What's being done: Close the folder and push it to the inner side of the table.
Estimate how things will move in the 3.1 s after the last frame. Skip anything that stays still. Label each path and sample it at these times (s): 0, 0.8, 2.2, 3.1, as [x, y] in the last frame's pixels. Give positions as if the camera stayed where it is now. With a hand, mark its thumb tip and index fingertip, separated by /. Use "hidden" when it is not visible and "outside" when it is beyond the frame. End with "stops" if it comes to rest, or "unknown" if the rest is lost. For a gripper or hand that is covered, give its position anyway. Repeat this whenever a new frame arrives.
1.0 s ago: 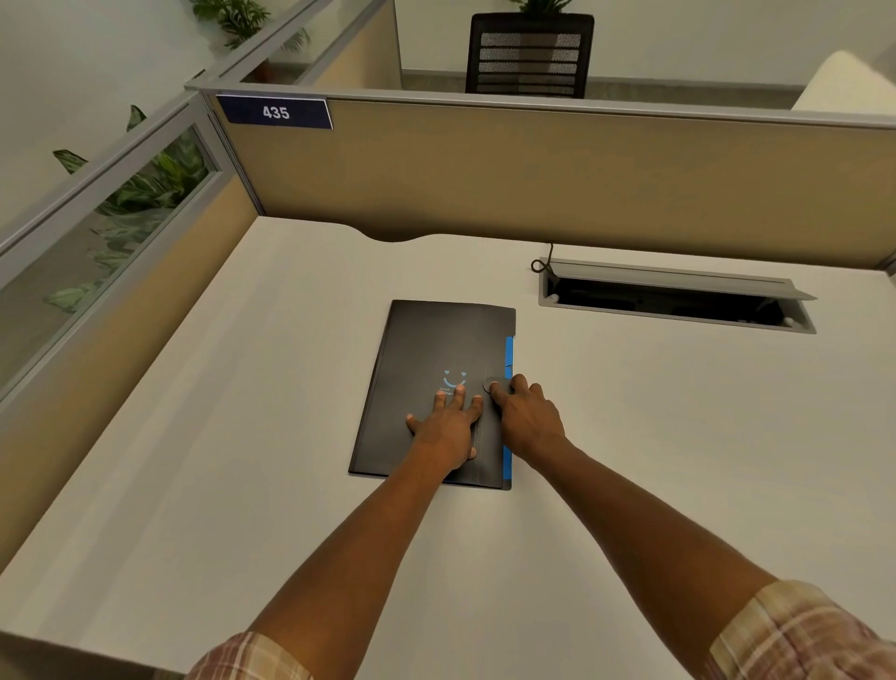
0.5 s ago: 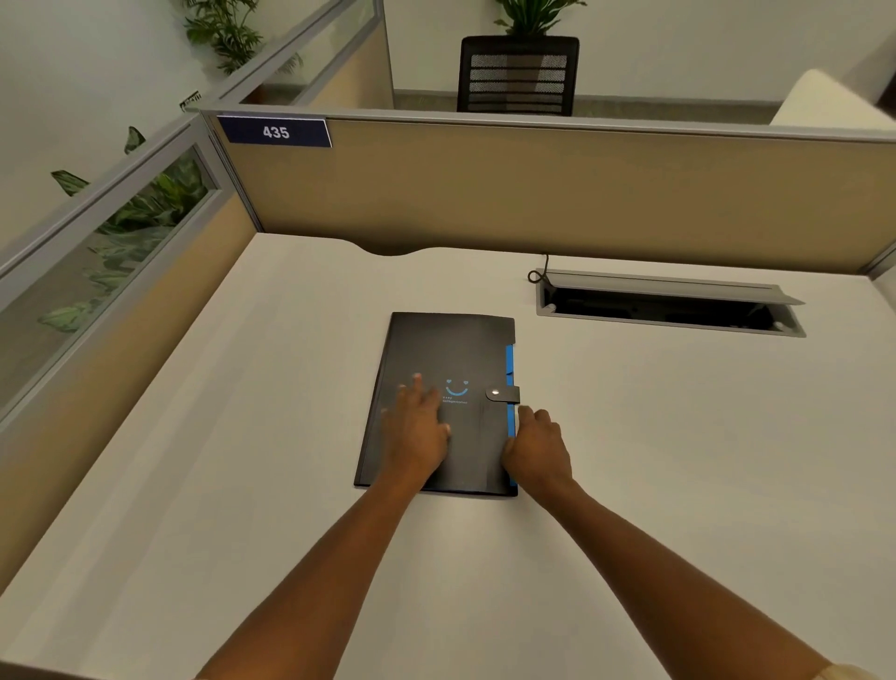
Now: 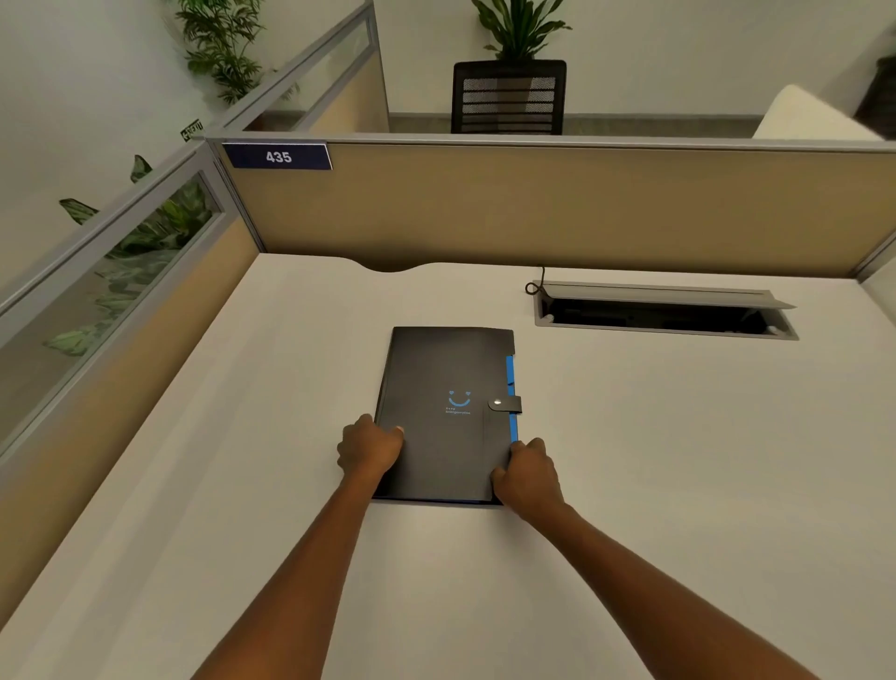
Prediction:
black folder with blue smiley: [447, 411] [456, 350] [467, 324] [468, 321]
left hand: [398, 429]/[375, 431] [398, 366]/[388, 355] [462, 349]/[452, 322] [462, 343]/[449, 315]
right hand: [503, 467]/[511, 466] [504, 382]/[526, 359] [478, 351]/[503, 325] [482, 349]/[507, 323]

